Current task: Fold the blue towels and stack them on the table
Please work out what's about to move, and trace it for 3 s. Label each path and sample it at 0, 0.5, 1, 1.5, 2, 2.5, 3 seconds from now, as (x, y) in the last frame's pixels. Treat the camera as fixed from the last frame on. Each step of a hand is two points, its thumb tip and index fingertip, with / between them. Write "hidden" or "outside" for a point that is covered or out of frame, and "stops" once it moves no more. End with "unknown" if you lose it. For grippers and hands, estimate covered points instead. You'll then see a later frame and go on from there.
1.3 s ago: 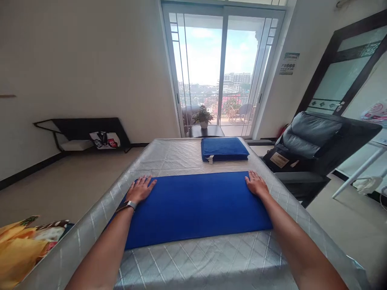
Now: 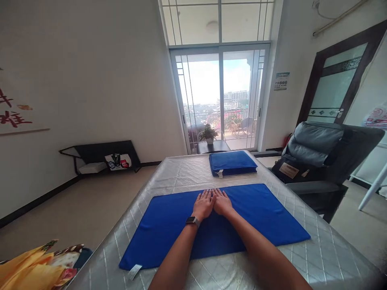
left hand: (216, 199)/(214, 192) (164, 201)/(159, 195) (211, 216)/(209, 204) unknown
right hand: (213, 200)/(212, 191) (260, 190)/(262, 184) (217, 216)/(218, 204) (260, 214)/(259, 202) (260, 234)/(258, 217) (262, 223)/(261, 210) (268, 218)/(271, 206)

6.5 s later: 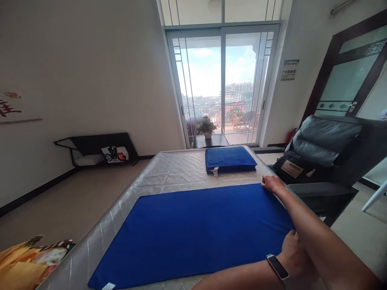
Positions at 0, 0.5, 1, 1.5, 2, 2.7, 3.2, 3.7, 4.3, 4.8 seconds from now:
blue towel with white tag: (203, 230) (216, 228) (202, 242) (174, 235) (175, 234) (138, 270) (177, 263) (184, 229) (244, 272) (318, 232)
right hand: (262, 184)/(262, 184) (280, 182)/(279, 182) (200, 174)/(199, 172) (152, 194)/(151, 193) (155, 189)/(153, 189) (192, 180)/(184, 174) (244, 162)/(233, 154) (259, 158)/(249, 154) (286, 143)/(282, 140) (321, 140)/(328, 136)

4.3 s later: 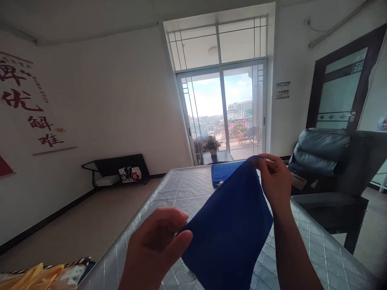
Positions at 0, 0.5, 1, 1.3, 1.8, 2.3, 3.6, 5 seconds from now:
blue towel with white tag: (229, 227) (277, 209) (226, 218) (210, 235) (210, 235) (207, 248) (209, 228) (208, 230)
left hand: (191, 226)/(183, 220) outside (184, 244)/(186, 241) (167, 271)/(173, 265) (167, 272)/(171, 267) (140, 267)/(145, 255) (173, 249)/(173, 259) (169, 261)/(172, 262)
right hand: (258, 158)/(259, 155) (278, 154)/(285, 152) (206, 185)/(206, 171) (220, 250)/(215, 249) (263, 274)/(256, 275) (279, 270)/(270, 255) (256, 254)/(252, 253) (232, 240)/(237, 224)

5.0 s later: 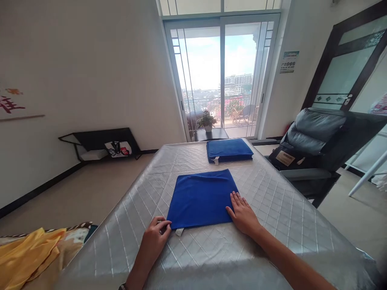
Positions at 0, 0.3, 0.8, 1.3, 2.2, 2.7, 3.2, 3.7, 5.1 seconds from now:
left hand: (170, 223)/(172, 224) (177, 217)/(180, 214) (226, 206)/(221, 193) (182, 216)/(176, 203) (232, 188)/(228, 180) (188, 198)/(181, 189) (186, 200)/(179, 191) (229, 179)/(225, 172) (209, 172)/(210, 173)
right hand: (227, 206)/(231, 194) (226, 206)/(231, 194) (228, 207)/(231, 194) (227, 209)/(233, 196) (227, 191)/(227, 181) (225, 186)/(226, 179) (222, 176)/(225, 170) (224, 179)/(225, 170) (222, 176)/(225, 169)

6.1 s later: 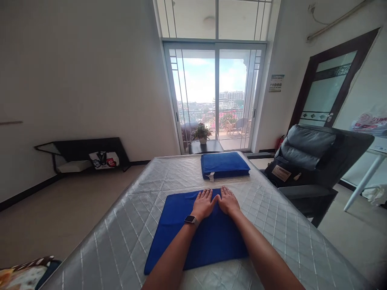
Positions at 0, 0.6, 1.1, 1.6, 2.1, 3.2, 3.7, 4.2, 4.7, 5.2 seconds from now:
left hand: (216, 198)/(214, 191) (183, 200)/(177, 193) (180, 199)/(174, 193) (226, 198)/(223, 190) (182, 200)/(176, 193) (211, 207)/(208, 198) (191, 217)/(186, 205) (177, 222)/(169, 211) (178, 222)/(169, 209) (228, 249)/(223, 225)
right hand: (218, 195)/(222, 187) (217, 196)/(219, 186) (216, 196)/(220, 188) (219, 199)/(219, 189) (217, 196)/(220, 188) (218, 206)/(220, 196) (217, 206)/(220, 195) (219, 210)/(219, 199) (224, 242)/(227, 224) (227, 244)/(227, 224)

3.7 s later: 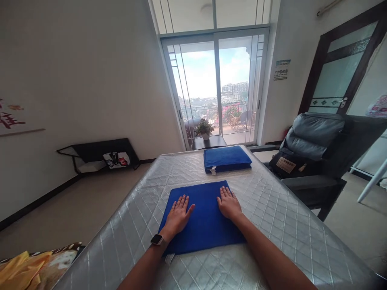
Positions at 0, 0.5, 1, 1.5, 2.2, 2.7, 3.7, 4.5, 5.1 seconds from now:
left hand: (193, 208)/(189, 198) (181, 213)/(173, 203) (181, 213)/(173, 202) (227, 237)/(223, 216) (179, 246)/(172, 226) (179, 246)/(171, 226) (196, 214)/(189, 203) (186, 209)/(177, 200) (205, 203)/(201, 194)
right hand: (218, 198)/(221, 189) (219, 202)/(220, 192) (224, 230)/(227, 214) (226, 232)/(227, 215) (226, 233)/(229, 217) (223, 211)/(227, 199) (224, 212)/(227, 199) (220, 199)/(223, 190) (221, 198)/(224, 190)

